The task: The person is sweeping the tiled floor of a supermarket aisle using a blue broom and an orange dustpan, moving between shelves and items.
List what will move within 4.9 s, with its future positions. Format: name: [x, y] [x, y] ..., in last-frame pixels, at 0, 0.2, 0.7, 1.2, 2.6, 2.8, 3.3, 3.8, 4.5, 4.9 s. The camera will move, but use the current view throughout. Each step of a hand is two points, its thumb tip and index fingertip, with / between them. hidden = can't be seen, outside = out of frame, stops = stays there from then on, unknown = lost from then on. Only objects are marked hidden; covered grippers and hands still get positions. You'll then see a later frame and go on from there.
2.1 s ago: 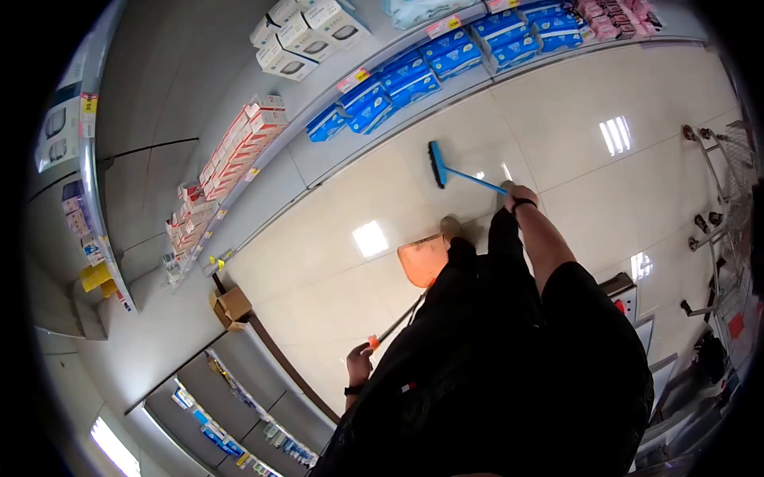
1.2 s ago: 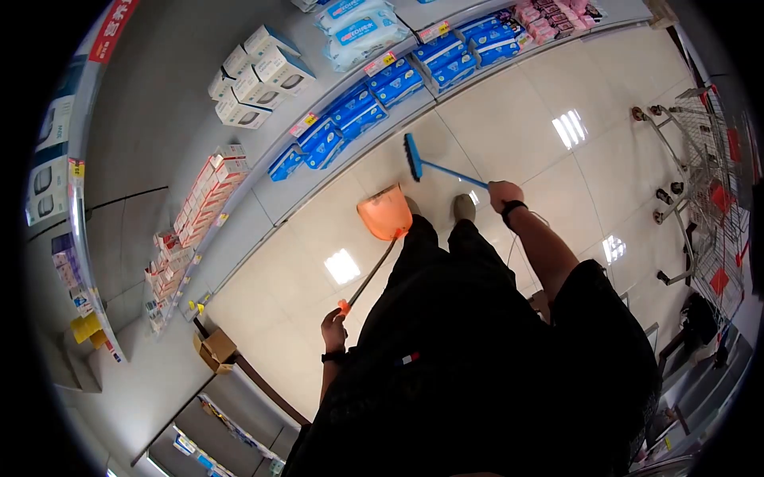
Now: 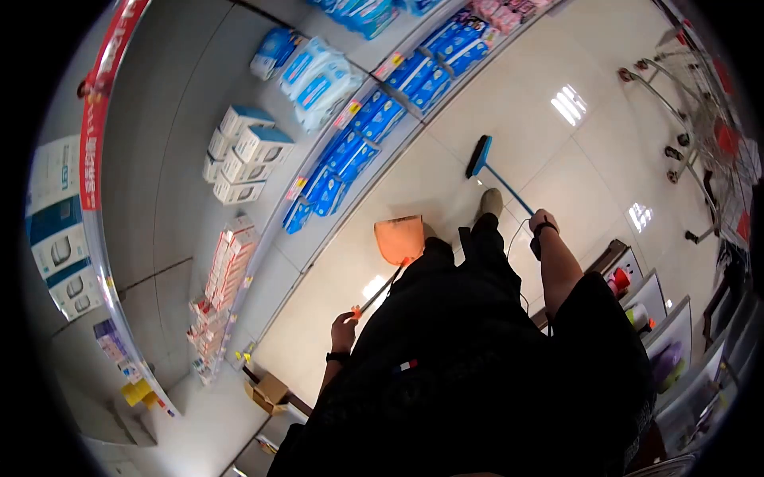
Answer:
blue broom: [487, 166] [494, 174] [480, 193] [507, 163] [522, 145] [534, 143] [513, 85] [537, 124] [559, 178] [558, 298]
orange long-handled dustpan: [400, 244] [417, 224] [430, 204] [430, 221] [485, 193] [489, 186] [495, 161] [506, 169] [474, 173] [473, 185]
left hand: [355, 320]/[354, 315] [361, 304]/[361, 297] [364, 297]/[362, 290] [383, 305]/[380, 299] [412, 278]/[407, 269] [415, 265]/[409, 257] [410, 269]/[406, 260] [419, 237]/[414, 227] [401, 206]/[400, 193] [423, 178]/[413, 177]
right hand: [535, 219]/[535, 220] [531, 228]/[535, 231] [542, 228]/[540, 229] [566, 181]/[564, 184] [558, 208]/[557, 212] [561, 202]/[561, 208] [528, 131]/[525, 134] [548, 190]/[546, 197] [544, 285]/[542, 292] [525, 316]/[519, 319]

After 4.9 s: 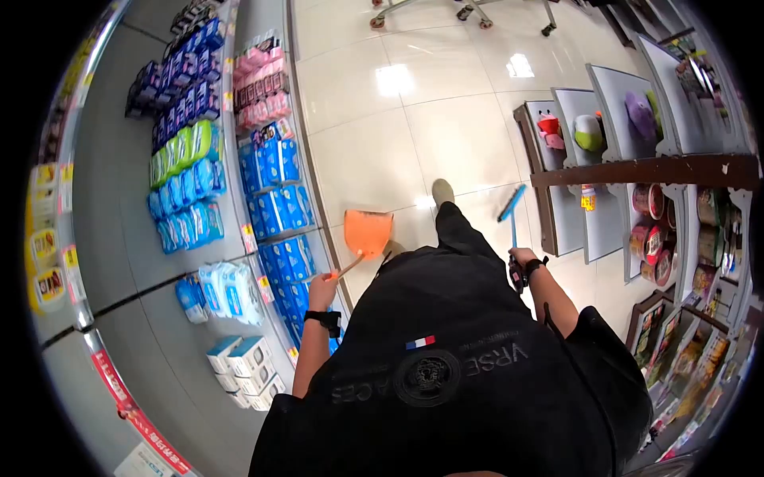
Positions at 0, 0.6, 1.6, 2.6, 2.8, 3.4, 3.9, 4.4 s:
blue broom: [512, 210] [536, 173] [490, 94] [397, 142] [383, 137] [364, 149] [384, 136] [394, 134]
orange long-handled dustpan: [366, 237] [410, 183] [428, 186] [371, 214] [365, 215] [356, 193] stops
left hand: [335, 274]/[333, 278] [354, 261]/[348, 262] [390, 289]/[382, 290] [356, 286]/[350, 284] [353, 280]/[348, 277] [354, 256]/[349, 254] [355, 233]/[354, 233] [361, 233]/[360, 231]
right hand: [509, 250]/[509, 257] [528, 192]/[525, 195] [484, 127]/[483, 132] [456, 170]/[456, 170] [438, 162]/[439, 160] [418, 151]/[417, 152] [459, 146]/[449, 141] [431, 162]/[432, 163]

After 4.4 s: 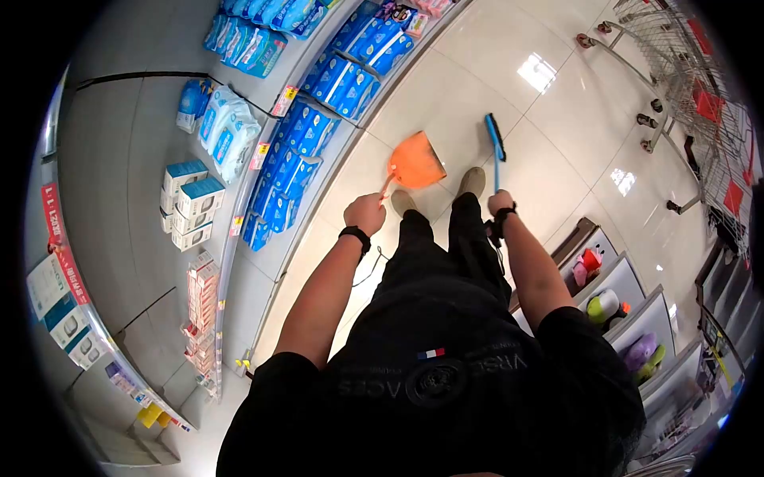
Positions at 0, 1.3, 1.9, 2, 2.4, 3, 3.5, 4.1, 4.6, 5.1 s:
blue broom: [495, 145] [398, 157] [402, 172] [372, 186] [385, 189] [434, 158] [469, 129] [482, 69] [514, 22] outside
orange long-handled dustpan: [413, 163] [371, 168] [362, 175] [361, 176] [354, 190] [358, 183] [386, 160] [430, 81] [474, 30] [494, 5]
left hand: [380, 205]/[381, 200] [343, 202]/[346, 195] [327, 212]/[329, 206] [324, 215]/[327, 208] [318, 239]/[317, 236] [322, 274]/[321, 275] [337, 279]/[329, 282] [352, 215]/[346, 213] [438, 104]/[423, 124] [466, 60]/[446, 67]
right hand: [492, 200]/[493, 200] [453, 224]/[454, 213] [435, 220]/[435, 214] [425, 230]/[425, 223] [443, 249]/[449, 238] [467, 211]/[470, 211] [517, 156]/[518, 157] [517, 99]/[516, 101] [561, 40]/[560, 45] outside

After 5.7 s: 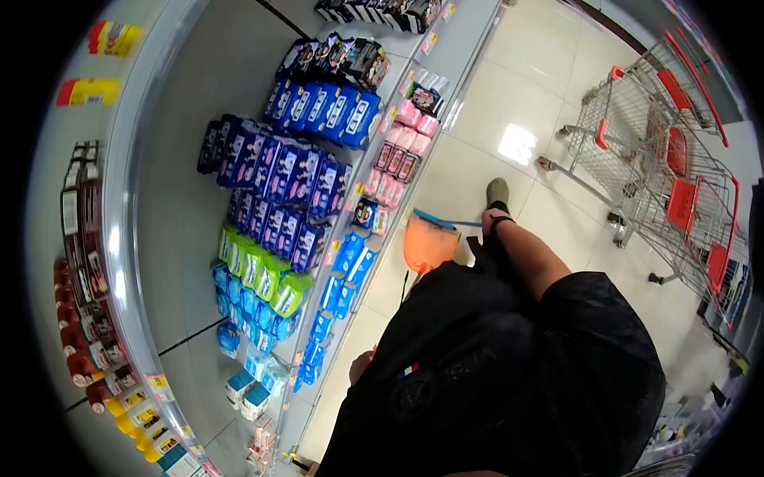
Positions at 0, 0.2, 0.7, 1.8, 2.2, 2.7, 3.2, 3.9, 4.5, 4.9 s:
blue broom: [442, 222] [451, 200] [490, 117] [512, 60] [509, 59] [536, 20] [544, 24] [553, 23] [594, 52] [591, 51]
orange long-handled dustpan: [427, 248] [436, 225] [471, 162] [501, 63] [509, 51] [525, 24] [531, 16] [537, 25] [544, 19] [543, 17]
left hand: [379, 347]/[376, 359] [396, 334]/[392, 344] [436, 269]/[424, 277] [448, 130]/[437, 140] [465, 92]/[450, 102] [510, 31]/[494, 33] [510, 21]/[493, 21] [512, 20]/[497, 23] [510, 15]/[497, 15] [518, 16]/[503, 17]
right hand: [488, 228]/[489, 227] [487, 202]/[486, 202] [533, 120]/[534, 124] [554, 77]/[554, 80] [542, 69]/[543, 73] [571, 28]/[571, 33] [576, 44]/[575, 47] [591, 40]/[590, 45] [636, 77]/[635, 81] [587, 65]/[587, 71]

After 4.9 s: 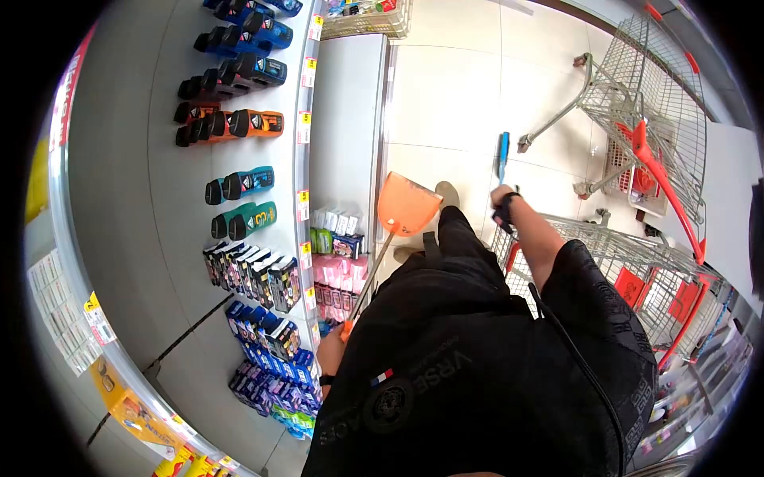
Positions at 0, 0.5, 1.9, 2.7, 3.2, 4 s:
blue broom: [503, 159] [451, 137] [514, 11] [529, 6] [475, 6] [432, 8]
orange long-handled dustpan: [406, 207] [396, 221] [420, 101] [443, 57] [419, 73] [411, 136]
left hand: [353, 333]/[343, 328] [354, 328]/[348, 323] [402, 216]/[399, 220] [409, 158]/[394, 166] [396, 181]/[381, 187] [401, 272]/[392, 275]
right hand: [493, 198]/[494, 204] [482, 182]/[485, 186] [536, 43]/[540, 49] [544, 38]/[544, 42] [496, 50]/[499, 54] [463, 38]/[465, 42]

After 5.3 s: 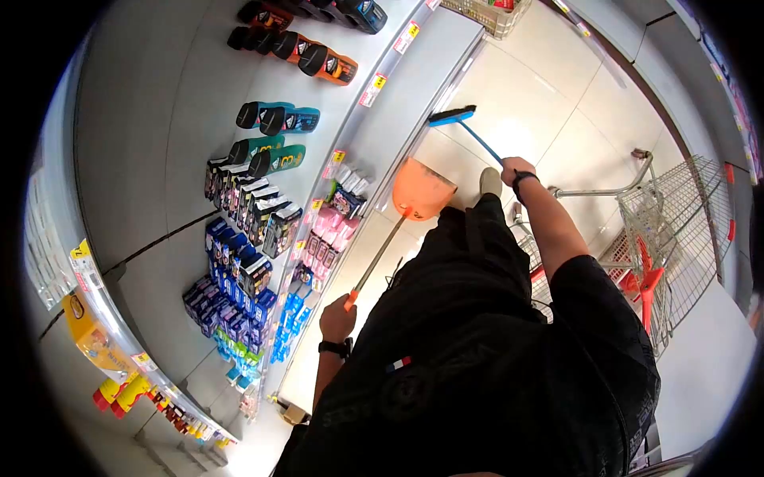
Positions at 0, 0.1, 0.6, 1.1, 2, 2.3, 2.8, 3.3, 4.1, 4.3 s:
blue broom: [460, 120] [460, 126] [502, 146] [527, 126] [498, 137] [486, 142] [463, 160] [506, 158] [383, 262] [350, 285]
orange long-handled dustpan: [420, 193] [423, 197] [440, 190] [459, 169] [446, 166] [441, 166] [430, 176] [423, 210] [339, 328] [330, 340]
left hand: [353, 306]/[351, 299] [355, 306]/[352, 301] [369, 271]/[365, 270] [397, 221]/[395, 219] [405, 208]/[403, 208] [403, 216]/[401, 216] [393, 218]/[393, 217] [380, 293]/[380, 292] [365, 368]/[367, 366] [359, 377]/[362, 375]
right hand: [509, 171]/[507, 168] [507, 167]/[506, 167] [556, 196]/[559, 186] [545, 189]/[546, 186] [530, 209]/[531, 199] [502, 203]/[503, 199] [518, 223]/[519, 211] [542, 201]/[542, 196] [416, 255]/[426, 242] [374, 273]/[376, 267]

